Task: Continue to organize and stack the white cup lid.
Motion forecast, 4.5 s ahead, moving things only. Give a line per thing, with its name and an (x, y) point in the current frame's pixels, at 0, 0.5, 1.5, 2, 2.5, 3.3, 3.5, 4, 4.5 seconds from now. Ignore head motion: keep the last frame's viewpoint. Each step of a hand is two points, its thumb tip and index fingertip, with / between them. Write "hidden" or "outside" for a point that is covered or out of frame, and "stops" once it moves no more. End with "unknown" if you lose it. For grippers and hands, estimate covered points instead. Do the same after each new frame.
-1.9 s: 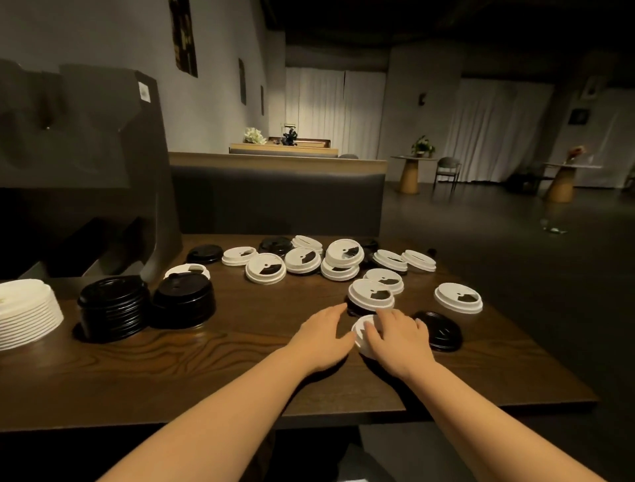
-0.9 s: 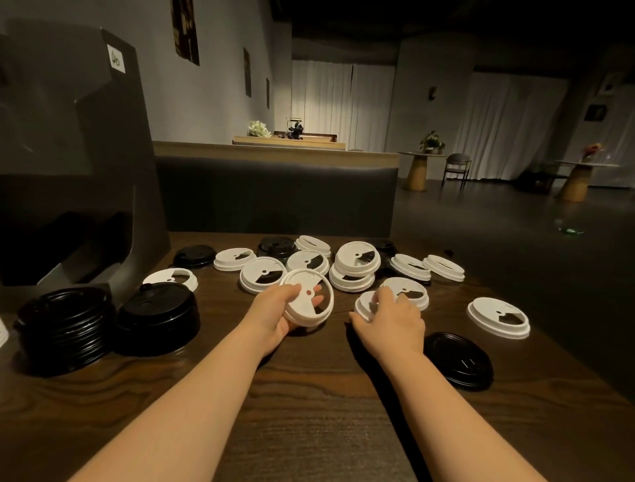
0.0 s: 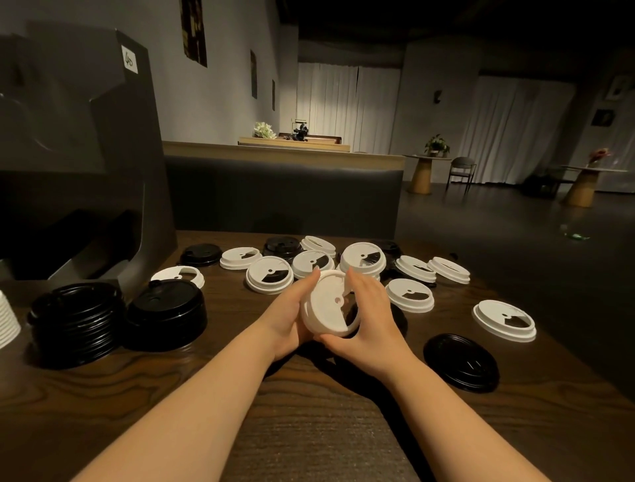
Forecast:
white cup lid: (323, 304) (329, 307) (312, 292) (320, 299) hidden hidden hidden hidden hidden
white cup lid: (332, 302) (334, 305) (313, 289) (321, 297) hidden hidden hidden hidden hidden
white cup lid: (410, 295) (410, 295) (404, 293) (382, 281) (327, 296) (330, 290) (331, 291) (316, 275) (192, 258)
left hand: (320, 271)/(341, 281) (329, 284)/(343, 285) (307, 279)/(312, 275) (307, 272)/(320, 275) (295, 259)/(333, 279) (323, 281)/(330, 268) (327, 286)/(331, 270) (311, 264)/(310, 259) (167, 242)/(165, 235)
right hand: (315, 332)/(341, 264) (312, 341)/(344, 272) (383, 296)/(397, 293) (381, 275)/(387, 271) (321, 318)/(324, 286) (338, 293)/(349, 265) (341, 297)/(345, 271) (334, 273)/(335, 241) (224, 241)/(228, 220)

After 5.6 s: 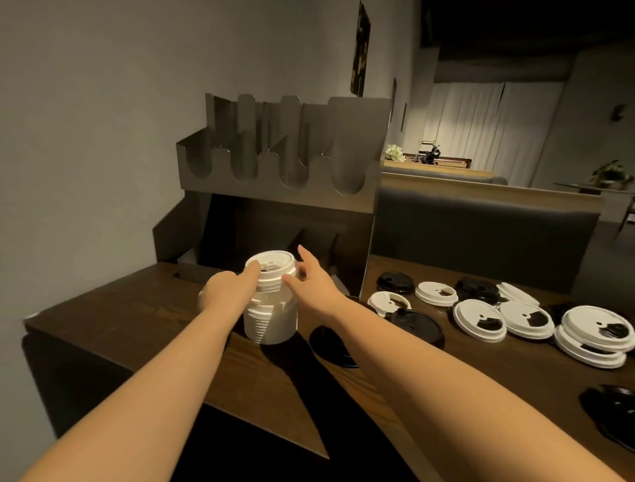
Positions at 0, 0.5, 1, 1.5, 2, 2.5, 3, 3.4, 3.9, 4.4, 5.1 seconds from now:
white cup lid: (271, 266) (271, 285) (278, 293) (285, 296) (285, 296) (285, 296) hidden hidden hidden hidden hidden
white cup lid: (479, 319) (479, 319) (479, 319) (479, 319) (479, 319) (479, 319) (479, 319) (486, 323) (537, 344) (583, 345) (581, 344)
left hand: (250, 259)/(237, 278) (261, 285)/(253, 266) (258, 284)/(265, 275) (281, 267)/(280, 254) (428, 296)/(431, 283) (602, 396)/(574, 350) (634, 383)/(589, 330) (543, 362)/(502, 329) (572, 366)/(564, 365) (619, 378)/(613, 375) outside/(561, 316)
right hand: (284, 275)/(299, 245) (289, 292)/(286, 288) (299, 302)/(292, 297) (297, 283)/(295, 262) (434, 302)/(422, 294) (621, 379)/(625, 366) outside outside outside outside outside

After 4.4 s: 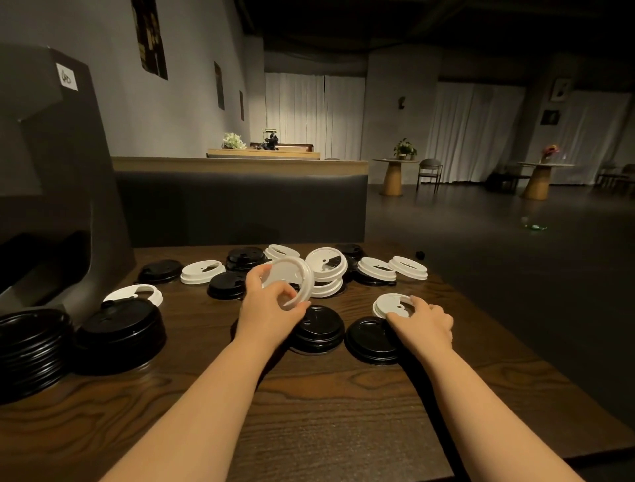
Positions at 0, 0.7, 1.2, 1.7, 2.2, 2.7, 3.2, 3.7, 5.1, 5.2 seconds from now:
white cup lid: (396, 307) (355, 263) (306, 277) (304, 281) (307, 283) (285, 273) (265, 279) (272, 281) hidden hidden
white cup lid: (325, 263) (325, 263) (325, 263) (325, 263) (325, 263) (325, 263) (323, 263) (332, 265) (282, 282) (285, 282)
left hand: (307, 301)/(299, 301) (319, 300)/(269, 261) (270, 265)/(278, 268) (268, 255)/(303, 258) (301, 270)/(305, 266) (279, 270)/(281, 265) (260, 272)/(260, 277) (262, 271)/(266, 271) (273, 263)/(282, 262) (282, 268)/(282, 263)
right hand: (391, 309)/(409, 296) (337, 275)/(363, 249) (289, 296)/(328, 253) (283, 303)/(322, 256) (284, 305)/(325, 257) (317, 286)/(328, 261) (310, 269)/(323, 260) (315, 286)/(327, 291) (298, 274)/(303, 260) (303, 273)/(293, 272)

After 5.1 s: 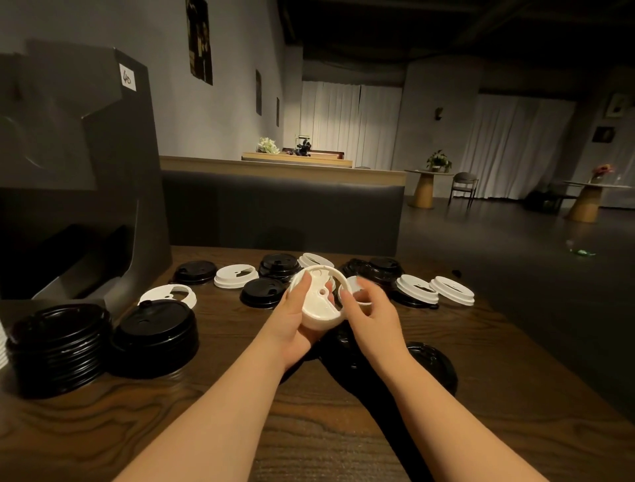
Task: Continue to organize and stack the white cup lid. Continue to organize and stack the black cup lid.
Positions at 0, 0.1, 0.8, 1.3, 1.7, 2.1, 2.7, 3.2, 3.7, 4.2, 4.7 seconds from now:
white cup lid: (319, 296) (323, 297) (267, 290) (95, 282) outside outside outside outside outside hidden hidden
black cup lid: (343, 344) (343, 344) (343, 344) (343, 344) (343, 344) (343, 344) (343, 344) (343, 344) (344, 339) (345, 335) (330, 319)
black cup lid: (431, 369) (431, 369) (431, 369) (431, 369) (431, 369) (431, 369) (431, 369) (431, 369) (431, 369) (431, 369) (379, 328)
left hand: (315, 276)/(321, 276) (323, 282)/(322, 277) (245, 268)/(250, 266) (67, 265)/(82, 257) outside outside outside (100, 261)/(118, 248) (288, 321)/(283, 297) (346, 331)/(331, 307) (342, 342)/(310, 285)
right hand: (340, 290)/(344, 275) (345, 289)/(334, 288) (286, 289)/(297, 282) (109, 288)/(142, 273) outside/(20, 268) outside outside (116, 282)/(139, 269) (306, 326)/(332, 306) (342, 342)/(348, 310) (357, 324)/(375, 293)

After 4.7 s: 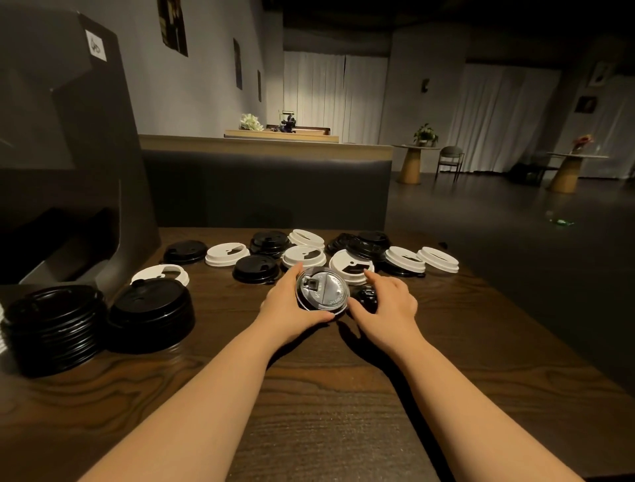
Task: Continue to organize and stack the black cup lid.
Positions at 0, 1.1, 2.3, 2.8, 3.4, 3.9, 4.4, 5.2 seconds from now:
black cup lid: (322, 290) (320, 284) (312, 288) (315, 280) hidden hidden hidden hidden
black cup lid: (369, 297) (378, 272) hidden hidden hidden hidden hidden hidden
black cup lid: hidden (353, 319) (369, 297) (351, 282) (337, 293) (337, 287) (308, 261) (308, 262)
black cup lid: (371, 241) (371, 241) (371, 241) (371, 241) (371, 241) (371, 241) (371, 241) (352, 237)
left hand: (335, 312)/(301, 259) (315, 301)/(296, 269) (315, 280)/(314, 270) (310, 262)/(319, 260) (338, 292)/(338, 279) (332, 289)/(328, 273) (304, 276)/(297, 259) (302, 272)/(306, 261)
right hand: (349, 294)/(365, 264) (401, 270)/(390, 279) (353, 309)/(375, 305) (335, 311)/(371, 247) (324, 314)/(346, 258) (353, 285)/(355, 277) (355, 277)/(367, 250) (350, 265)/(350, 250)

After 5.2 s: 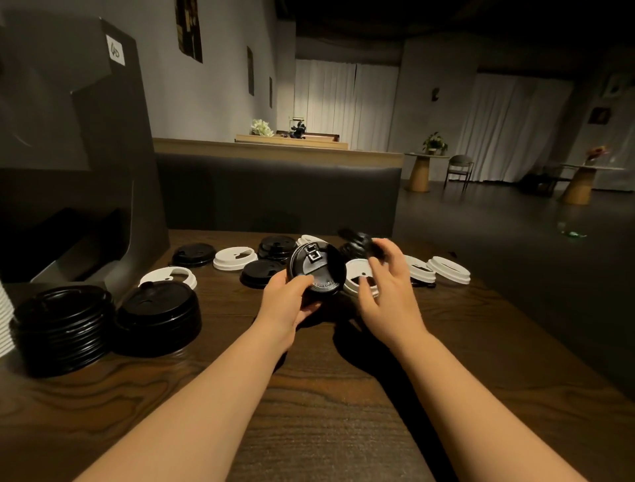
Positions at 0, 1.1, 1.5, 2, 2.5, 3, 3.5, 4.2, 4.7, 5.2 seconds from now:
black cup lid: (316, 268) (316, 275) (308, 280) hidden hidden hidden hidden hidden hidden hidden
black cup lid: (361, 244) (359, 268) (340, 279) (328, 285) (324, 284) (345, 270) (387, 275) (314, 267) (223, 278) (133, 258)
black cup lid: (281, 313) (281, 313) (281, 313) (281, 313) (281, 313) (281, 313) (308, 304) hidden hidden (278, 312)
left hand: (311, 278)/(314, 267) (306, 259)/(317, 255) (304, 265)/(316, 265) (298, 268)/(327, 271) (320, 273)/(324, 266) (312, 264)/(305, 251) (322, 319)/(288, 275) (310, 268)/(315, 264) (173, 267)/(175, 261) (73, 313)/(37, 292)
right hand: (360, 273)/(360, 257) (336, 283)/(378, 239) (323, 307)/(345, 243) (315, 311)/(340, 243) (334, 281)/(346, 256) (361, 271)/(355, 266) (397, 273)/(395, 270) (326, 273)/(319, 264) (236, 282)/(254, 262) (161, 259)/(175, 240)

